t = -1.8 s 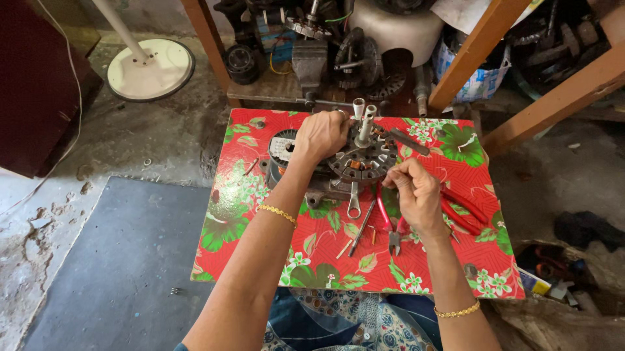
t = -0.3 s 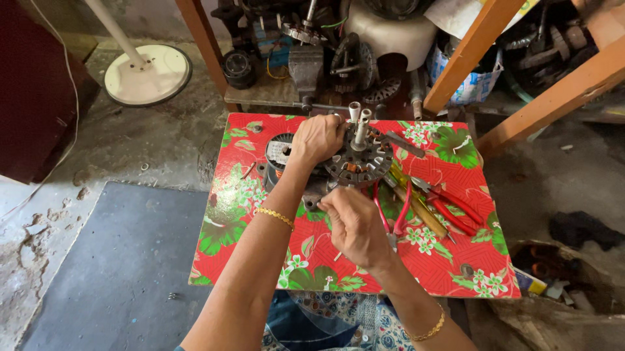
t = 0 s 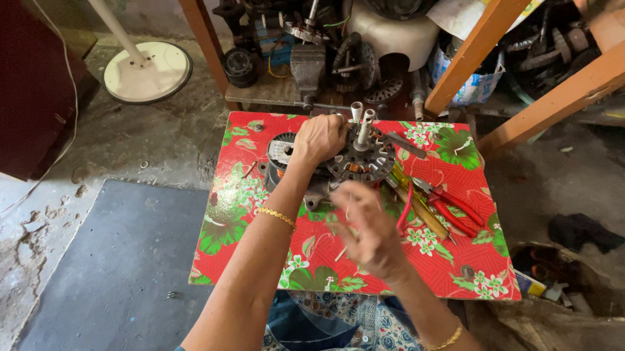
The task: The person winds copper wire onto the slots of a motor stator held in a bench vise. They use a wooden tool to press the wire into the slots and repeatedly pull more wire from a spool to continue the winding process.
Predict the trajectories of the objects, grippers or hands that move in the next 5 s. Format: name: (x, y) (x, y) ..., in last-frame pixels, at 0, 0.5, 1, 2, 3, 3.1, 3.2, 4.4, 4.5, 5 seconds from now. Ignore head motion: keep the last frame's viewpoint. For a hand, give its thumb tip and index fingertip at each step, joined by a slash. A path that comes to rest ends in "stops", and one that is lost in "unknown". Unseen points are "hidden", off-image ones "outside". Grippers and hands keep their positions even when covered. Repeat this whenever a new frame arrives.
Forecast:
left hand: (347, 123)/(340, 126) (347, 122)/(341, 124) (346, 125)/(339, 126) (344, 108)/(336, 115) (276, 78)/(310, 82) (278, 79)/(312, 83) (280, 79)/(313, 84) (284, 83)/(308, 80) (286, 84)/(308, 81) (303, 85)/(317, 87)
right hand: (332, 219)/(345, 194) (362, 198)/(396, 166) (358, 193)/(379, 175) (361, 190)/(379, 180) (395, 197)/(391, 183) (398, 194)/(395, 182) (400, 191)/(398, 180) (382, 191)/(391, 174) (378, 193)/(387, 175) (381, 190)/(386, 174)

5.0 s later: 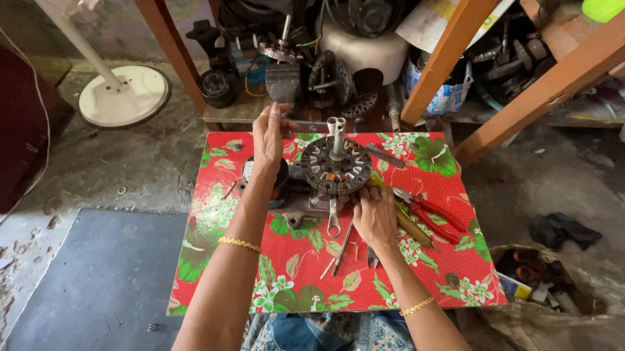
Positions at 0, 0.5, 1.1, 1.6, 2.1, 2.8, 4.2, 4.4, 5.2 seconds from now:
spare metal stator with steel shaft: (281, 53) (281, 53) (281, 53) (281, 53) (281, 53) (281, 53) (263, 41) (230, 58) hidden
left hand: (274, 105)/(290, 106) (313, 118)/(305, 107) (321, 108)/(318, 94) (307, 97)/(278, 64) (307, 100)/(292, 106) (301, 114)/(290, 118) (262, 6)/(262, 8) (217, 22)/(217, 26) (117, 310)/(108, 315)
right hand: (359, 203)/(363, 188) (359, 204)/(362, 189) (359, 204)/(364, 186) (359, 205)/(364, 188) (358, 205)/(364, 188) (366, 155)/(387, 135) (306, 156)/(317, 130) (314, 158)/(324, 135) (312, 180)/(320, 152)

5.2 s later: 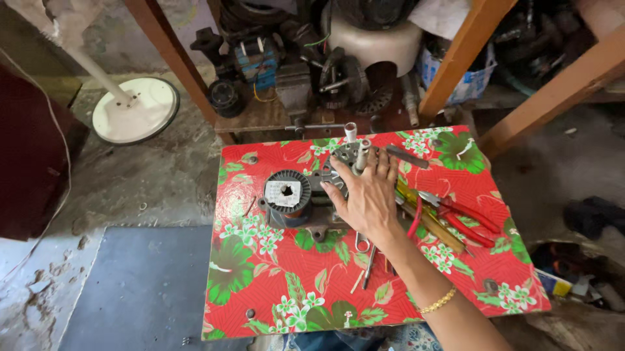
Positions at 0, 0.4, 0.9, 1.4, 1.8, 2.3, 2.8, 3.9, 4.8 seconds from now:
left hand: (135, 311)/(127, 316) (146, 269)/(127, 264) (346, 145)/(324, 127) (345, 152)/(339, 142) stops
right hand: (326, 186)/(334, 157) (370, 190)/(380, 162) (354, 217)/(379, 211) (375, 213)/(379, 214) (385, 201)/(386, 208) (390, 225)/(389, 226) (392, 237)/(390, 242) (363, 212)/(364, 218) (362, 220)/(377, 211)

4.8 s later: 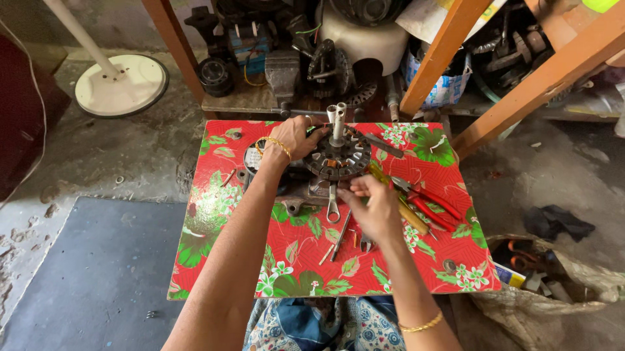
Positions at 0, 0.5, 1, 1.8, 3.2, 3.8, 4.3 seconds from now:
right hand: (342, 191)/(356, 184) (333, 190)/(341, 185) (344, 170)/(344, 177) (337, 190)/(350, 187) (359, 175)/(356, 182) (360, 173)/(358, 184) (367, 169)/(379, 169)

